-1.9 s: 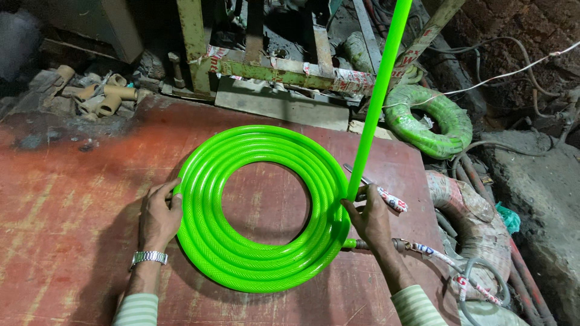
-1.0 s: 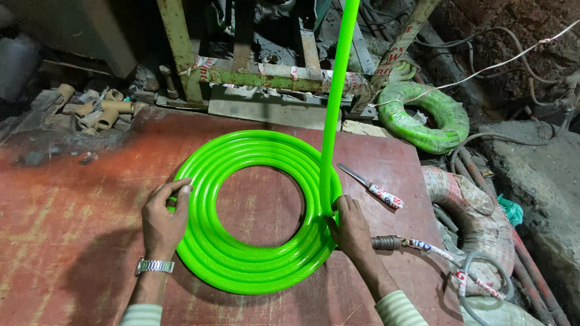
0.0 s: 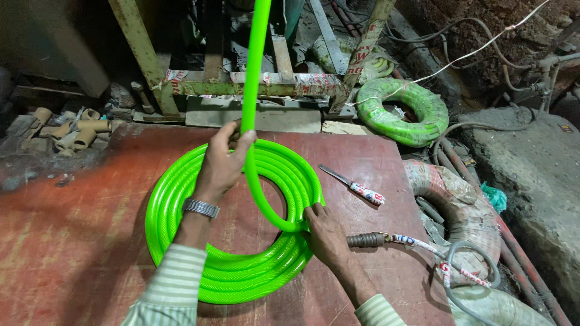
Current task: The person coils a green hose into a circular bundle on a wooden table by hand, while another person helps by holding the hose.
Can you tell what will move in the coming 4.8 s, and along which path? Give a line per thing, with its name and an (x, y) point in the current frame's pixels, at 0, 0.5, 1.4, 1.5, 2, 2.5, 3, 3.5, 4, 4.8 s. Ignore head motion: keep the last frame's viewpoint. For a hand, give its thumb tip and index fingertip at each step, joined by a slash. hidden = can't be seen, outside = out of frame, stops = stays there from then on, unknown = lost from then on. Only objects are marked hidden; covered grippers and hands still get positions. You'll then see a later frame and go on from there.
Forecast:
bright green hose: (256, 158) (245, 155) (239, 154) (240, 154) (241, 154) (240, 155) (239, 155) (237, 154) (236, 154) (233, 156)
left hand: (253, 132)/(250, 121) (211, 146)/(215, 142) (178, 171)/(179, 157) (179, 173)/(181, 159) (187, 188)/(188, 176) (198, 204)/(201, 198) (199, 225)/(197, 210) (189, 231)/(174, 223) (170, 224)/(175, 216) (177, 231)/(172, 220)
right hand: (304, 236)/(307, 220) (301, 229)/(298, 214) (297, 225)/(287, 209) (298, 228)/(289, 212) (302, 234)/(295, 218) (277, 259)/(282, 234) (268, 266)/(257, 257) (266, 276)/(262, 264) (264, 282)/(264, 265) (274, 280)/(265, 270)

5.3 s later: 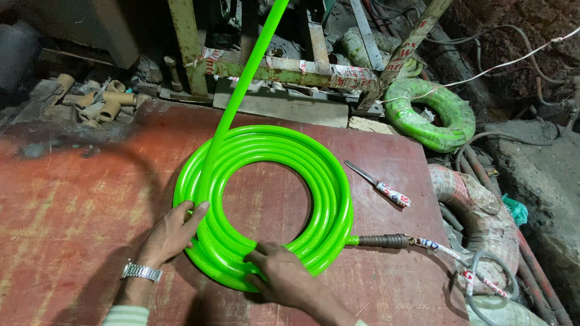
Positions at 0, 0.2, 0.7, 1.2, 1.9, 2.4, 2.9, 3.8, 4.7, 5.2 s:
left hand: (206, 207)/(194, 220) (203, 207)/(190, 198) (195, 194)/(185, 181) (199, 195)/(188, 184) (193, 198)/(185, 179) (194, 198)/(199, 178) (197, 198)/(201, 176) stops
right hand: (248, 277)/(249, 263) (227, 277)/(232, 260) (230, 276)/(228, 264) (231, 285)/(222, 257) (229, 280)/(223, 256) (286, 60)/(305, 44) outside (409, 63)/(411, 62) (368, 109)/(372, 106) (377, 133)/(381, 129)

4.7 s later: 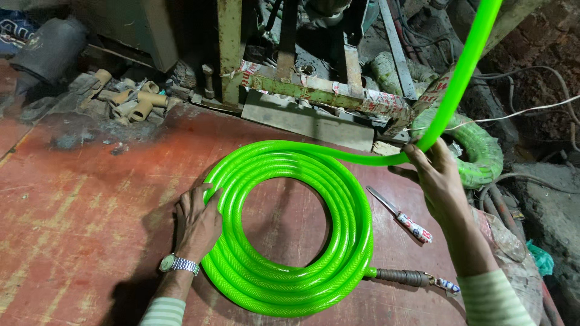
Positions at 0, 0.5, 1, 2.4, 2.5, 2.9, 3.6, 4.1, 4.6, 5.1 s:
left hand: (213, 213)/(221, 191) (214, 214)/(220, 190) (211, 215)/(219, 191) (208, 214)/(216, 190) (209, 215)/(218, 191) (209, 216)/(217, 191) (208, 207)/(213, 186) (185, 194)/(193, 177) (211, 206)/(216, 190) (208, 197)/(214, 186)
right hand: (407, 143)/(410, 139) (413, 168)/(417, 164) (399, 179)/(402, 176) (385, 208)/(386, 209) (384, 210)/(386, 209) (377, 210)/(379, 207) (353, 220)/(358, 208) (351, 236)/(355, 219) (356, 245)/(355, 218) (334, 253)/(346, 214)

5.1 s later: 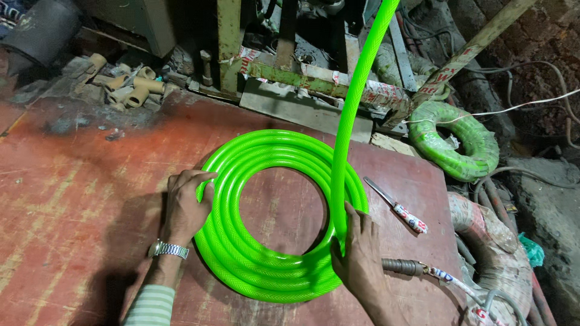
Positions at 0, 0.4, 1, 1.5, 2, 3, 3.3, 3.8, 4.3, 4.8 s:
left hand: (209, 186)/(215, 174) (214, 181)/(219, 176) (253, 195)/(260, 191) (269, 203)/(267, 175) (244, 186)/(246, 183) (236, 182)/(239, 195) (236, 182)/(234, 177) (239, 192)/(225, 202) (233, 198)/(225, 174) (228, 198)/(218, 185)
right hand: (335, 242)/(347, 204) (310, 222)/(320, 193) (288, 233)/(294, 201) (286, 250)/(282, 215) (330, 253)/(317, 233) (330, 269)/(309, 239) (332, 264)/(312, 239) (337, 267)/(320, 252) (318, 268)/(306, 260) (301, 275)/(296, 264)

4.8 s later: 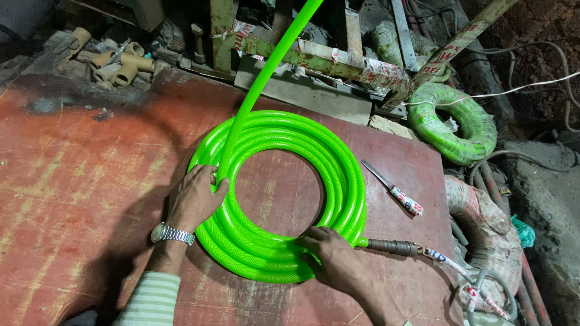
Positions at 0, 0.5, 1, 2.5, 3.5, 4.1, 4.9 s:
right hand: (300, 258)/(295, 247) (269, 261)/(263, 248) (244, 255)/(248, 237) outside (487, 105)/(496, 97) (428, 133)/(434, 128) (403, 162)/(414, 150)

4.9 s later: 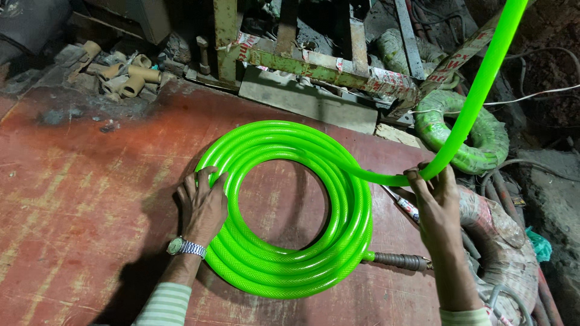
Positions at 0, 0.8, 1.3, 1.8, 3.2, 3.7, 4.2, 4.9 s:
left hand: (220, 194)/(226, 176) (219, 193)/(225, 176) (223, 191)/(229, 173) (220, 201)/(226, 175) (303, 214)/(300, 182) (310, 213)/(306, 183) (279, 193)/(279, 187) (269, 189)/(263, 177)
right hand: (411, 173)/(423, 161) (398, 194)/(409, 185) (374, 200)/(387, 192) (356, 210)/(372, 200) (347, 224)/(339, 205) (339, 226)/(333, 213) (320, 230)/(317, 211) (333, 238)/(314, 214)

